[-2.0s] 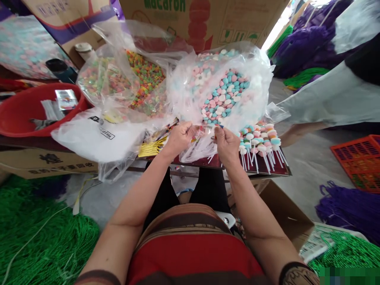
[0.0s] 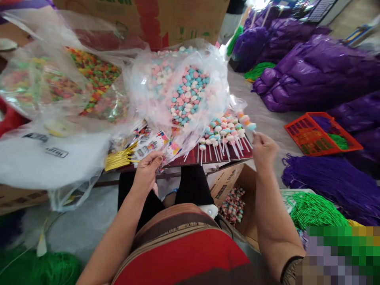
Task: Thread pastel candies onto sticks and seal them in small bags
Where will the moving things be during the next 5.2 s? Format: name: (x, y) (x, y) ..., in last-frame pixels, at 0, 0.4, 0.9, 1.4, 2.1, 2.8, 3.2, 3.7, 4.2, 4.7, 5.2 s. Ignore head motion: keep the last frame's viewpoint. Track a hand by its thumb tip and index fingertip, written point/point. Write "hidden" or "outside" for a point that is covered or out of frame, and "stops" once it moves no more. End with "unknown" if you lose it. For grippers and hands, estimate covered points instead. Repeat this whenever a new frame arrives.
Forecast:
clear printed candy bag: (167, 154) (167, 160) (172, 165) (175, 162) (175, 164) (172, 165) (167, 162) (157, 163) (162, 162) (167, 165) (167, 169)
pastel candy skewer: (247, 123) (215, 151) (208, 151) (178, 137) (181, 134) (165, 148) (178, 133) (195, 154) (198, 157) (195, 160) (191, 164)
left hand: (164, 156)/(162, 157) (159, 163)/(161, 164) (163, 166)/(166, 167) (167, 166)/(170, 165) (167, 166)/(170, 166) (168, 166)/(170, 165) (158, 162)/(159, 165) (147, 167)/(150, 166) (152, 163)/(155, 164) (158, 167)/(160, 167) (161, 167)/(162, 168)
right hand: (253, 134)/(248, 138) (226, 161)/(226, 158) (223, 161)/(221, 158) (193, 156)/(189, 156) (194, 153)/(189, 156) (182, 162)/(180, 164) (187, 158)/(185, 161) (210, 163)/(208, 163) (216, 159)/(216, 161) (215, 158)/(216, 161) (209, 162)/(209, 163)

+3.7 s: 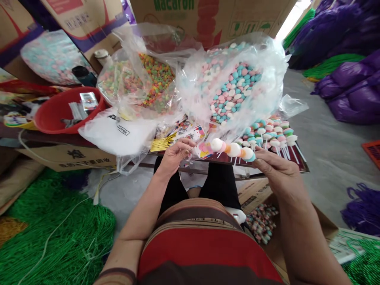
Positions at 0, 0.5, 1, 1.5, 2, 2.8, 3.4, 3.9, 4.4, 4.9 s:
clear printed candy bag: (198, 150) (201, 151) (206, 154) (205, 158) (204, 158) (192, 132) (193, 114) (185, 121) (188, 116) (192, 122)
pastel candy skewer: (234, 150) (237, 154) (233, 156) (226, 160) (224, 161) (217, 155) (203, 154) (208, 151) (204, 148) (202, 136)
left hand: (190, 152)/(190, 153) (193, 150)/(194, 151) (199, 154)/(199, 155) (201, 155)/(200, 157) (203, 155)/(202, 154) (206, 140)/(203, 146) (196, 127)/(203, 128) (203, 133)/(204, 136) (210, 137)/(206, 138) (197, 137)/(200, 129)
right hand: (252, 161)/(249, 161) (261, 159)/(260, 160) (259, 157)/(261, 160) (249, 161)/(249, 162) (246, 163)/(244, 165) (231, 168)/(228, 166) (214, 169)/(209, 168) (217, 168)/(212, 169) (216, 161)/(208, 172) (213, 163)/(206, 162)

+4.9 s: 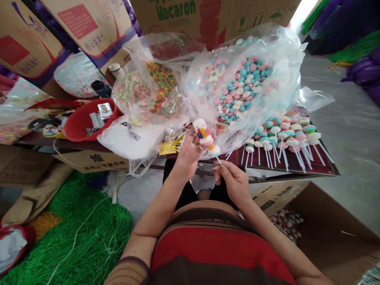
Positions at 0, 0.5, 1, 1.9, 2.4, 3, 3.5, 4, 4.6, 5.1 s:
clear printed candy bag: (195, 127) (172, 134) (175, 123) (183, 142) (184, 128) (187, 146) (199, 133) (197, 138) (197, 139) (201, 137)
pastel candy skewer: (207, 139) (200, 149) (199, 147) (195, 152) (194, 141) (191, 148) (202, 139) (202, 144) (199, 144) (203, 141)
left hand: (200, 141)/(204, 132) (187, 127)/(193, 136) (197, 152)/(204, 139) (186, 138)/(189, 136) (195, 151)/(205, 144) (189, 138)/(193, 140) (208, 155)/(206, 161) (212, 160)/(206, 166) (207, 155)/(217, 153) (212, 162)/(216, 146)
right hand: (220, 165)/(213, 165) (222, 165)/(218, 170) (219, 165)/(216, 174) (215, 166)/(210, 167) (212, 168)/(206, 173) (207, 166)/(207, 170) (215, 160)/(210, 166) (211, 162)/(205, 154) (208, 166)/(204, 168) (211, 163)/(206, 162)

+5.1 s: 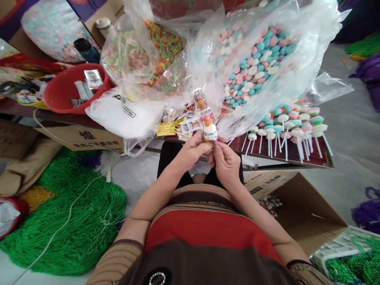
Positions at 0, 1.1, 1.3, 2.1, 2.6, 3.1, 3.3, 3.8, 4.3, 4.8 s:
clear printed candy bag: (205, 117) (202, 139) (200, 140) (196, 140) (199, 143) (204, 126) (210, 125) (229, 143) (217, 130) (163, 110)
pastel candy skewer: (207, 122) (201, 139) (200, 140) (195, 139) (199, 143) (205, 128) (210, 129) (228, 145) (216, 133) (163, 112)
left hand: (216, 146)/(220, 129) (201, 116)/(202, 114) (200, 118)/(201, 113) (191, 115)/(194, 113) (198, 117)/(196, 107) (211, 145)/(221, 147) (211, 146)/(211, 156) (223, 161)/(220, 168) (209, 147)/(209, 156) (165, 123)/(169, 130)
right hand: (214, 146)/(207, 145) (210, 151)/(205, 147) (204, 151)/(203, 147) (211, 154)/(207, 145) (200, 152)/(205, 162) (208, 148)/(209, 156) (207, 150)/(205, 160) (226, 150)/(215, 140) (202, 142)/(204, 134) (184, 133)/(183, 134)

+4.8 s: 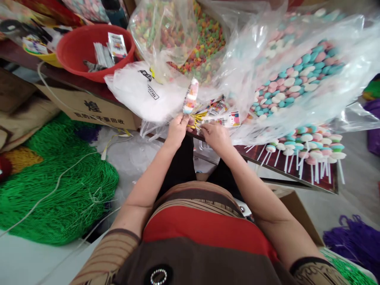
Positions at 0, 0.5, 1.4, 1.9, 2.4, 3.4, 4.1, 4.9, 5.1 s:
clear printed candy bag: (191, 97) (188, 101) (219, 107) (219, 107) (228, 113) (233, 116) (228, 136) (229, 122) (222, 145)
pastel candy skewer: (190, 100) (188, 102) (218, 109) (218, 109) (227, 115) (232, 118) (228, 136) (229, 123) (222, 145)
gold twist tie: hidden (200, 119) (211, 125) (214, 125) (224, 132) (227, 132) (227, 135) (227, 140) hidden
left hand: (189, 112)/(191, 121) (190, 112)/(190, 121) (221, 126)/(209, 131) (220, 123)/(212, 128) (232, 132)/(215, 137) (230, 130)/(220, 139) (226, 156)/(239, 166) (233, 130)/(222, 142) (240, 150)/(235, 143)
right hand: (203, 127)/(200, 128) (204, 122)/(202, 124) (214, 127)/(208, 126) (218, 129)/(214, 129) (232, 127)/(225, 137) (231, 129)/(225, 138) (238, 122)/(229, 128) (233, 139)/(227, 143) (249, 139)/(238, 146)

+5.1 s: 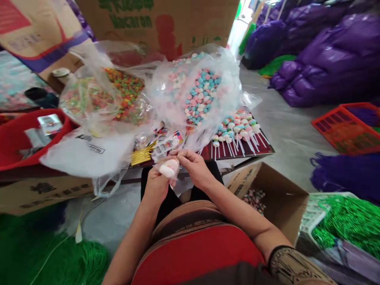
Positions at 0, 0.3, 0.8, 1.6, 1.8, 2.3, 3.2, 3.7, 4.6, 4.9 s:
clear printed candy bag: (169, 168) (219, 179) (265, 202) hidden hidden hidden hidden hidden hidden hidden
pastel candy skewer: (169, 168) (219, 179) (265, 202) hidden hidden hidden hidden hidden hidden hidden
clear printed candy bag: (168, 143) (168, 143) (168, 143) (168, 143) (171, 142) (169, 140) (167, 138) (163, 143) (233, 151) (238, 149)
left hand: (177, 168)/(174, 162) (204, 181)/(211, 172) (163, 146)/(166, 143) (172, 145)/(169, 143) (169, 142)/(169, 144) (165, 135)/(166, 137) (165, 132)/(167, 130) (174, 141)/(171, 150) unknown
right hand: (177, 157)/(179, 163) (219, 166)/(217, 170) (274, 189)/(282, 195) (248, 180)/(244, 178) (247, 179)/(242, 176) (223, 165)/(218, 164) (177, 133)/(176, 129) (181, 133)/(180, 127) (196, 148)/(203, 163) (199, 151)/(201, 154)

